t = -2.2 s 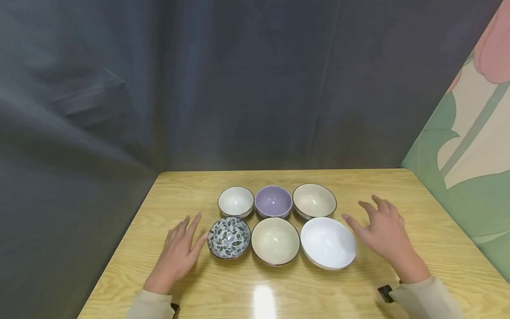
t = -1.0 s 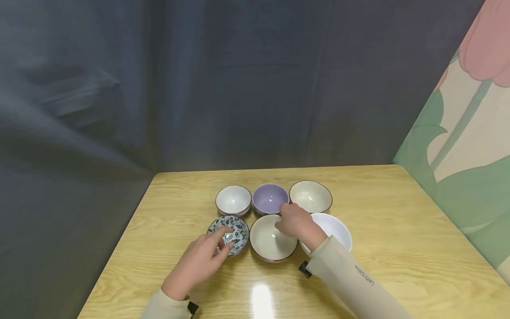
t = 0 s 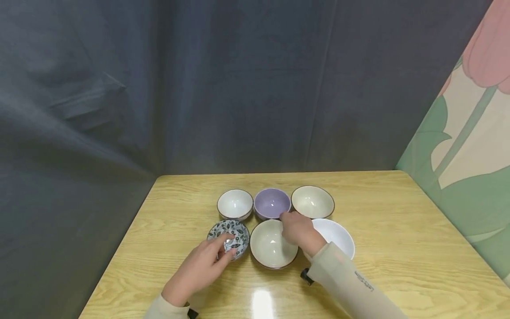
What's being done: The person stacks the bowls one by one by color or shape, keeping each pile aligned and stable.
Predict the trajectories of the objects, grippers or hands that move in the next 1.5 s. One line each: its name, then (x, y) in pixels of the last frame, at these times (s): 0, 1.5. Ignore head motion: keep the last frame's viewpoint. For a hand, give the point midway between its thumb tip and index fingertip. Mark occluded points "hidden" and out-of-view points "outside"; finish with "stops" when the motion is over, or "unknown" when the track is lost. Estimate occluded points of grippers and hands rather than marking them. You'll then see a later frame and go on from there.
cream bowl with brown rim: (273, 245) (289, 235)
left hand: (242, 245) (258, 226)
right hand: (291, 228) (308, 214)

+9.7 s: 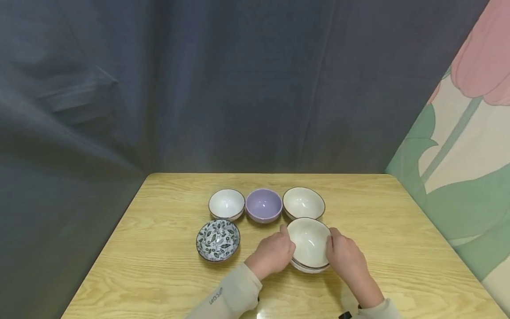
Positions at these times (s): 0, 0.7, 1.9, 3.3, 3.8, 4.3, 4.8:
cream bowl with brown rim: (308, 243) (309, 242) (309, 267) stops
cream bowl with brown rim: (304, 204) (304, 204) (303, 204) (324, 198) (324, 201) (324, 221) (317, 232)
left hand: (292, 236) (293, 231) (293, 230) (292, 228) (290, 223) stops
right hand: (335, 233) (334, 235) (326, 201) (349, 199) (350, 199) (350, 215) (343, 223)

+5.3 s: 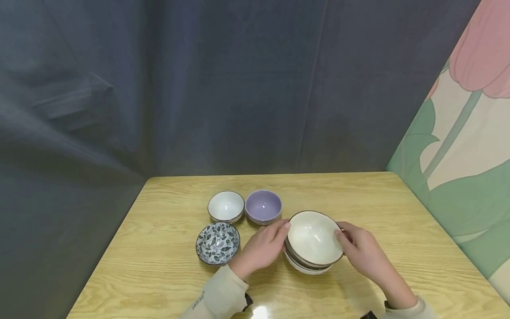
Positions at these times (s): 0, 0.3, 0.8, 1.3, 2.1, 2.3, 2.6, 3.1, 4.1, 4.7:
left hand: (296, 222) (298, 224) (298, 228) (296, 231) stops

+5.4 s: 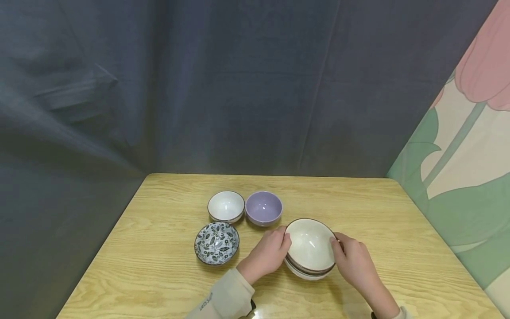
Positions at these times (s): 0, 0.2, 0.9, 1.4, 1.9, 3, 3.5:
left hand: (295, 236) (294, 236) (295, 231) (293, 229) (294, 231) (200, 201) (214, 205)
right hand: (336, 237) (336, 237) (336, 237) (336, 237) (336, 237) (323, 232) (265, 243)

